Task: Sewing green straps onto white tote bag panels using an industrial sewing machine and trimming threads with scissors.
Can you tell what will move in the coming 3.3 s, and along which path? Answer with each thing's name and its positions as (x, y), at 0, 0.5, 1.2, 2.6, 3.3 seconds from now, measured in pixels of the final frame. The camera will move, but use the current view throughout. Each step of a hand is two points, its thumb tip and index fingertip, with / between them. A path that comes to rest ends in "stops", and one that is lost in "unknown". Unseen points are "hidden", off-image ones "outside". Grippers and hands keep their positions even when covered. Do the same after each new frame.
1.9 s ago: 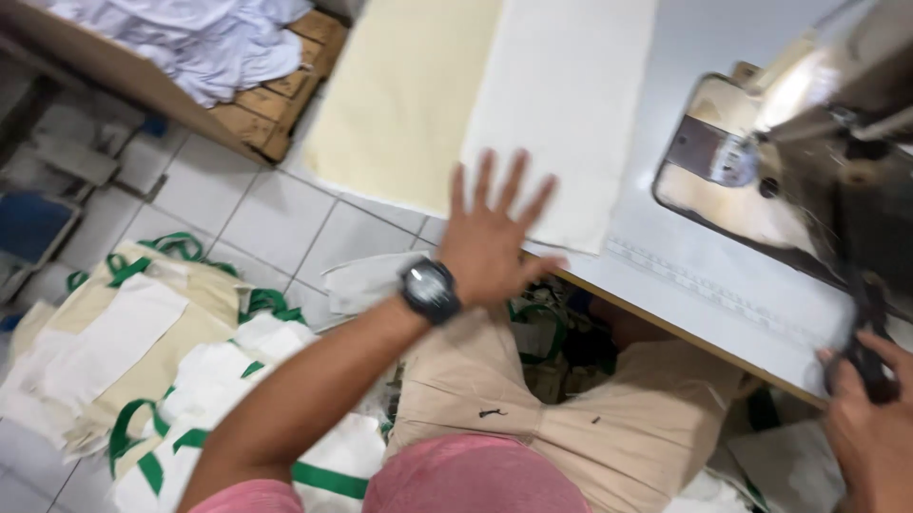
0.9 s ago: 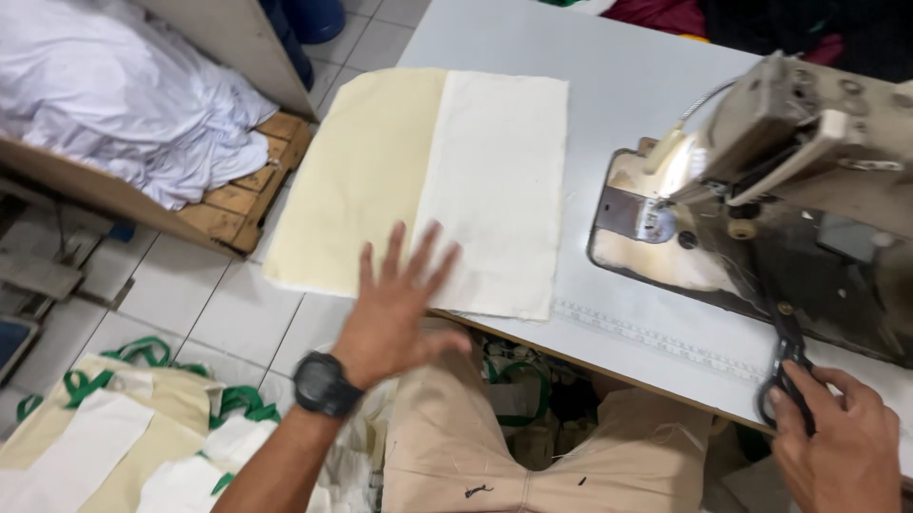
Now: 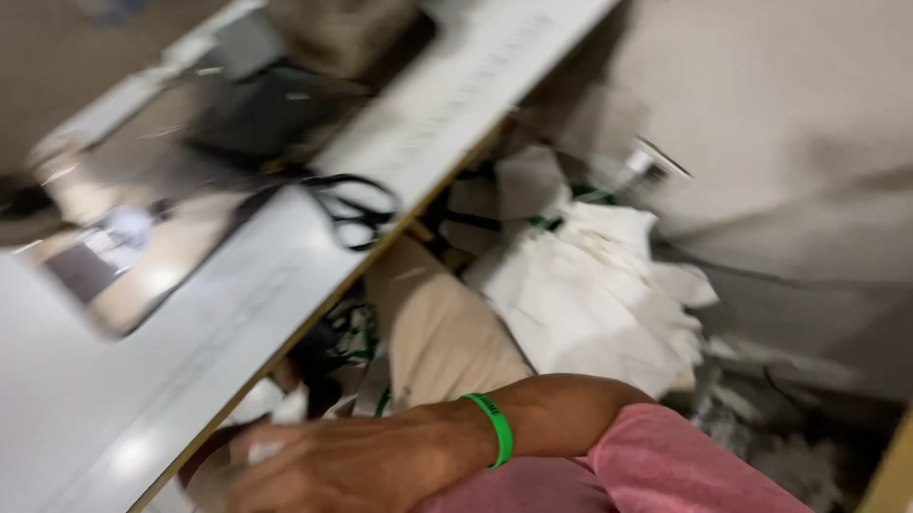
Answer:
cream and white bag panel with green strap: (271, 413) (462, 314) (777, 340) (532, 170) hidden
right hand: outside (695, 224)/(642, 209) outside (559, 163)/(575, 153) (355, 447)/(354, 436)

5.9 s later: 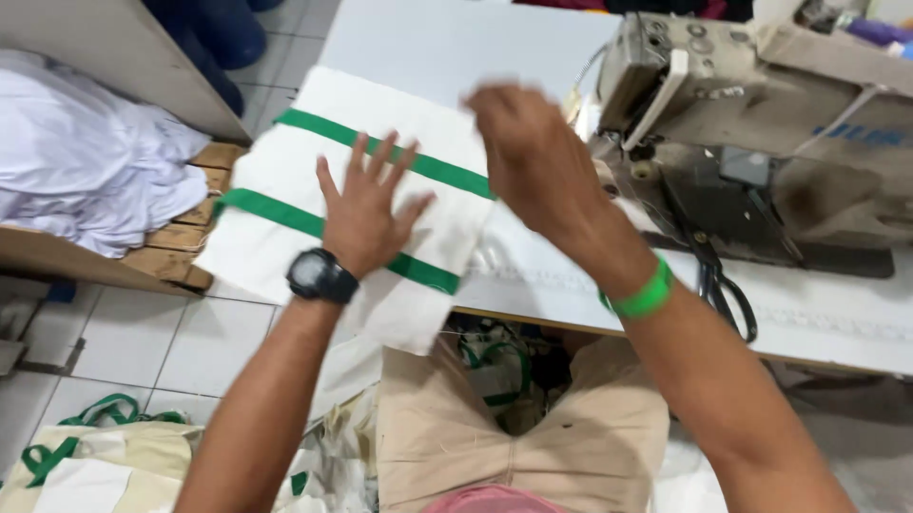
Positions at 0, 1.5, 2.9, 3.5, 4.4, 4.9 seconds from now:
black scissors: (706, 259) (706, 259) (706, 259) (706, 259) (700, 255) (710, 330)
white bag panel with green strap: (357, 207) (397, 147) stops
plain white fabric piece: hidden outside (552, 352) (580, 253) (514, 278) (505, 296)
left hand: (431, 197)/(417, 144) (629, 362)/(656, 301) (401, 248)/(402, 246) (339, 115)/(380, 133) (553, 239)/(566, 218) (568, 301)/(561, 245)
right hand: (488, 117)/(466, 102) outside (752, 396)/(747, 387) (812, 413)/(824, 407) (694, 308)/(702, 278) (717, 406)/(735, 357)

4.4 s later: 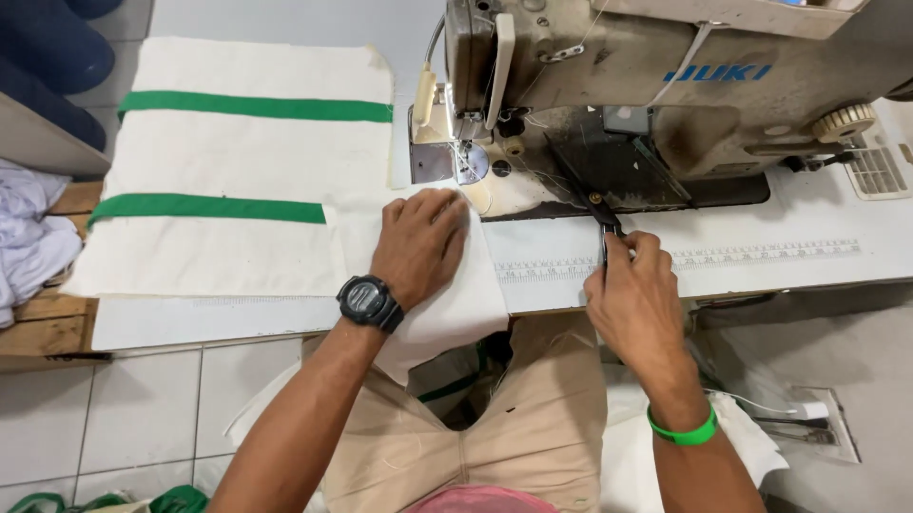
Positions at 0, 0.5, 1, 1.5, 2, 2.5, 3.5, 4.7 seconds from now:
black scissors: (603, 214) (624, 286) (543, 363) (517, 326) (521, 324) (507, 308) (617, 241) (626, 169)
plain white fabric piece: (425, 278) (414, 303) (405, 302) (408, 301) (412, 299) (410, 300) (422, 280) (427, 273)
left hand: (454, 229)/(462, 205) (479, 295)/(458, 237) (469, 292)/(444, 242) (468, 291)/(442, 244) (471, 290)/(445, 242) (472, 291)/(445, 245) (475, 271)/(466, 218) (478, 231)/(467, 185)
right hand: (602, 273)/(605, 239) (638, 367)/(648, 311) (567, 442)/(570, 399) (515, 405)/(537, 360) (522, 404)/(537, 364) (501, 383)/(523, 344) (605, 306)/(632, 278) (495, 167)/(506, 179)

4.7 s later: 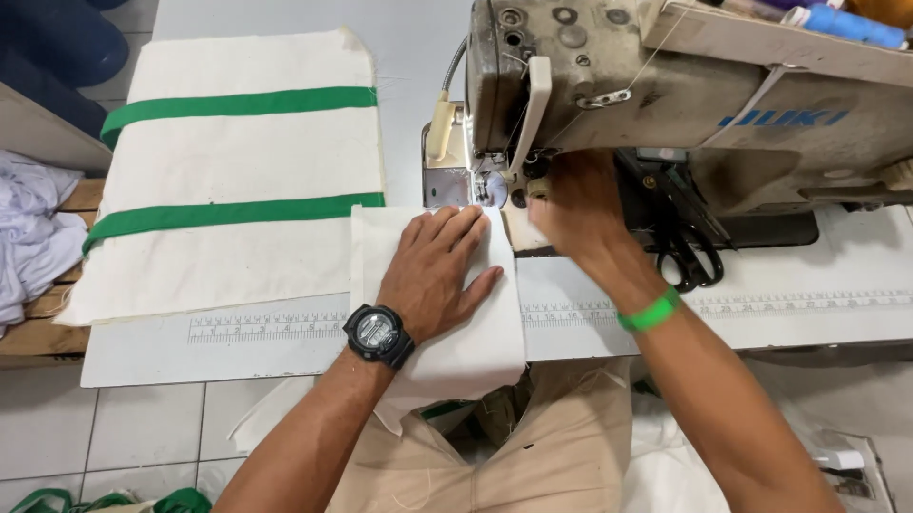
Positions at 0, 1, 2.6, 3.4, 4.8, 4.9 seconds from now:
white bag panel with green strap: (235, 171) (235, 171) (171, 364) (357, 351) (352, 358) (348, 354)
plain white fabric piece: (439, 306) (429, 294) (426, 340) hidden hidden hidden
left hand: (497, 268)/(487, 218) (420, 174)/(403, 130) (75, 45)/(56, 20) (465, 205)/(457, 211) (479, 241)/(461, 240) (477, 242)/(459, 239)
right hand: (517, 196)/(527, 206) (485, 237)/(486, 192) outside/(237, 405) (476, 413)/(472, 408) (472, 442)/(450, 417) (470, 434)/(452, 419)

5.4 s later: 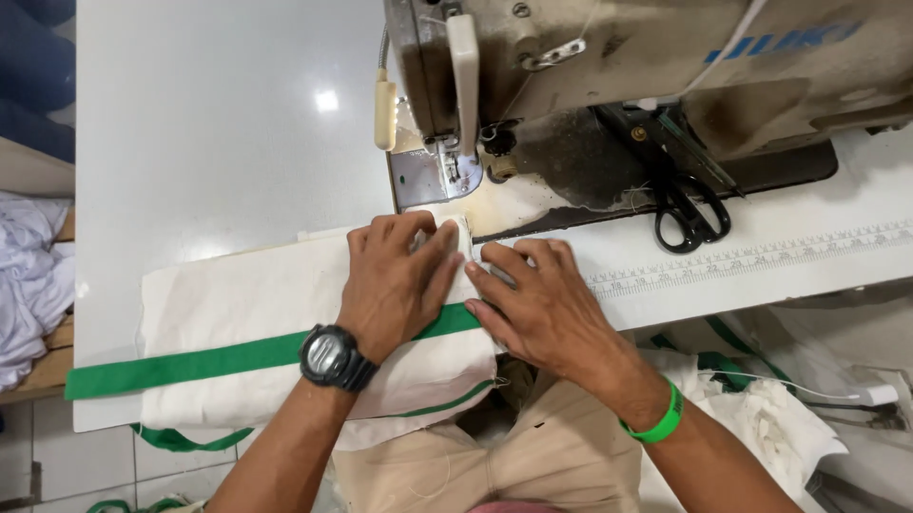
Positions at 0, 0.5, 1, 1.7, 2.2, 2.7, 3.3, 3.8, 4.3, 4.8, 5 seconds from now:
white bag panel with green strap: (314, 342) (310, 309) (301, 302) (320, 302) (304, 302) (316, 297) (313, 301) (329, 297) (322, 298) (314, 305) (309, 302)
left hand: (457, 257)/(454, 234) (450, 231)/(447, 187) (448, 218)/(442, 176) (232, 214)/(217, 203) (308, 202)/(303, 173) (326, 195)/(317, 195) (303, 200)/(302, 184) (305, 203)/(302, 196) (288, 197)/(290, 181) (447, 239)/(454, 200) (452, 250)/(452, 209)
right hand: (472, 301)/(470, 271) (453, 273)/(467, 228) (448, 262)/(466, 220) (435, 284)/(448, 214) (437, 289)/(445, 219) (439, 289)/(447, 218) (442, 288)/(450, 218) (444, 288)/(451, 218) (445, 288)/(453, 220) (444, 294)/(452, 222) (589, 255)/(615, 191)

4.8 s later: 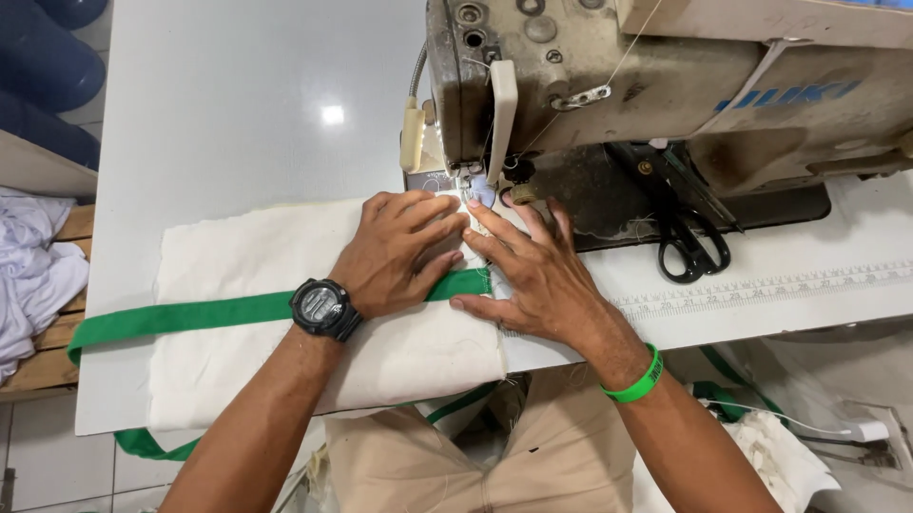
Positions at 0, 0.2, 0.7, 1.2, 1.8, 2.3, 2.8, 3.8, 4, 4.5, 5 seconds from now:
white bag panel with green strap: (325, 313) (321, 310) (321, 312) (322, 313) (323, 322) (337, 375) (334, 379) (353, 366) (350, 379) (339, 382) (356, 369)
left hand: (459, 253)/(466, 216) (464, 264)/(465, 225) (465, 264)/(468, 222) (465, 271)/(464, 228) (278, 302)/(223, 268) outside/(486, 508) outside outside outside outside outside
right hand: (454, 308)/(464, 237) (597, 276)/(624, 215) (735, 220)/(827, 158) (757, 230)/(812, 200) (481, 423)/(477, 369) (508, 475)/(506, 465) (516, 510)/(513, 486) outside/(534, 504) outside/(533, 493) outside/(521, 506) (541, 509)/(533, 477)

